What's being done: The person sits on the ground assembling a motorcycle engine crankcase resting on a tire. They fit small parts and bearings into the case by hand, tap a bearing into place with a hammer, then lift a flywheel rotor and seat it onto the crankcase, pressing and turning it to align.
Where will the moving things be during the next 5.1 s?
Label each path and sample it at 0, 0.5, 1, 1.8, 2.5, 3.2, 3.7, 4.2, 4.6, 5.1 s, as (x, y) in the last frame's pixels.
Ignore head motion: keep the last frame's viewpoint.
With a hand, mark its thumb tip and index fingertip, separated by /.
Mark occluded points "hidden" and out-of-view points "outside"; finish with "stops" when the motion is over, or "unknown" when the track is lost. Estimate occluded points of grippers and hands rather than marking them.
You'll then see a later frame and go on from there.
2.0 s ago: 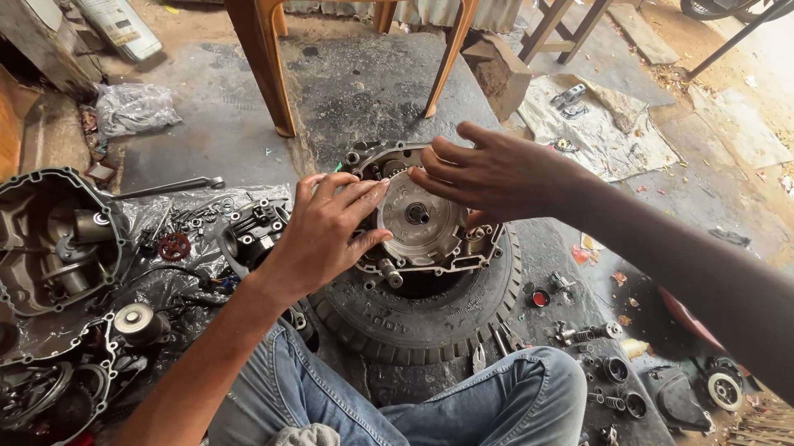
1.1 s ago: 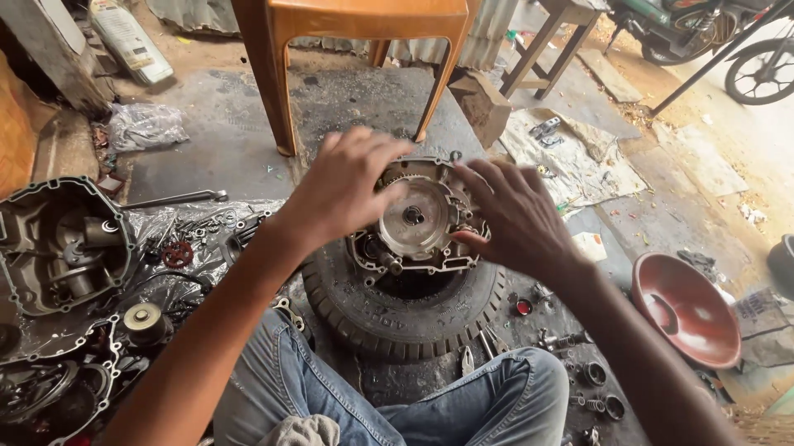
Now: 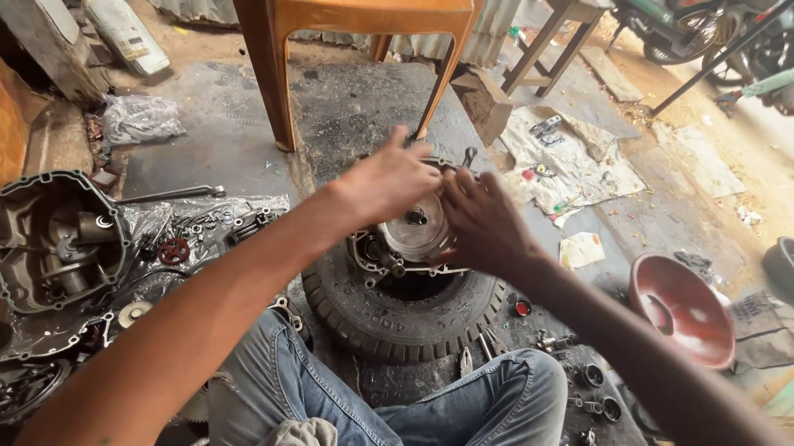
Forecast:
left hand: (415, 190)/(430, 179) (398, 244)/(401, 180) (392, 240)/(389, 195) (391, 237)/(397, 178) (399, 204)/(392, 179) (399, 259)/(386, 192) (394, 207)/(401, 179) (403, 251)/(400, 183) (389, 247)/(386, 199) (390, 189)/(416, 169)
right hand: (434, 270)/(448, 183) (464, 242)/(431, 175) (462, 242)/(411, 181) (453, 261)/(431, 179) (445, 257)/(438, 178) (453, 252)/(438, 174) (432, 266)/(455, 198) (459, 252)/(454, 170) (454, 249)/(437, 193) (439, 263)/(459, 196)

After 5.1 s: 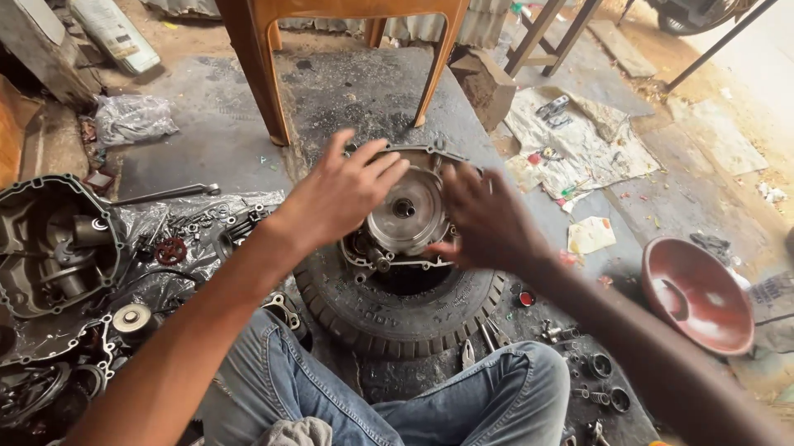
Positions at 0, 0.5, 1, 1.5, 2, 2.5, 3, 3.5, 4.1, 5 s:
round silver flywheel rotor: (403, 208) (408, 217) (401, 216) (399, 219) (399, 216) (405, 227) (416, 231) (416, 233) (411, 231) (409, 231)
left hand: (373, 182)/(399, 160) (393, 230)/(396, 161) (382, 258)/(375, 185) (373, 226)/(381, 190) (409, 183)/(421, 181) (340, 247)/(448, 203) (374, 267)/(445, 195) (394, 221)/(467, 217) (365, 228)/(433, 198) (363, 212)/(443, 202)
right hand: (427, 256)/(445, 186) (439, 248)/(440, 166) (441, 241)/(398, 175) (448, 244)/(398, 179) (415, 269)/(431, 183) (465, 333)/(486, 307) (436, 367)/(444, 350) stops

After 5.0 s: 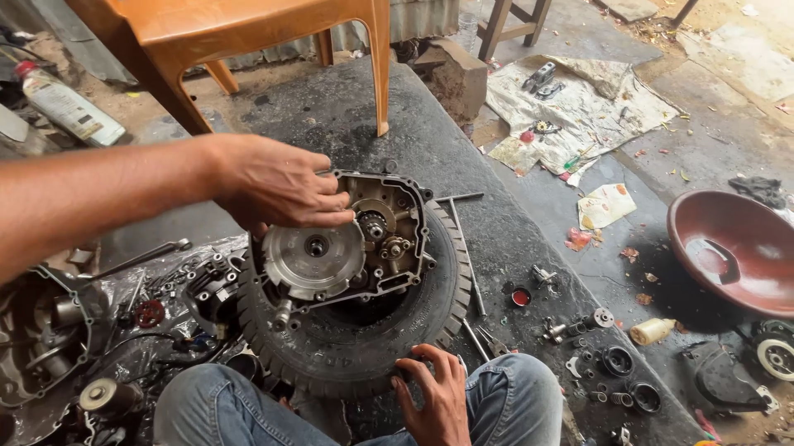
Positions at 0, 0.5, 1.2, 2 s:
left hand: (258, 239)/(348, 209) (263, 276)/(296, 201) (286, 230)/(345, 212) (263, 266)/(281, 200)

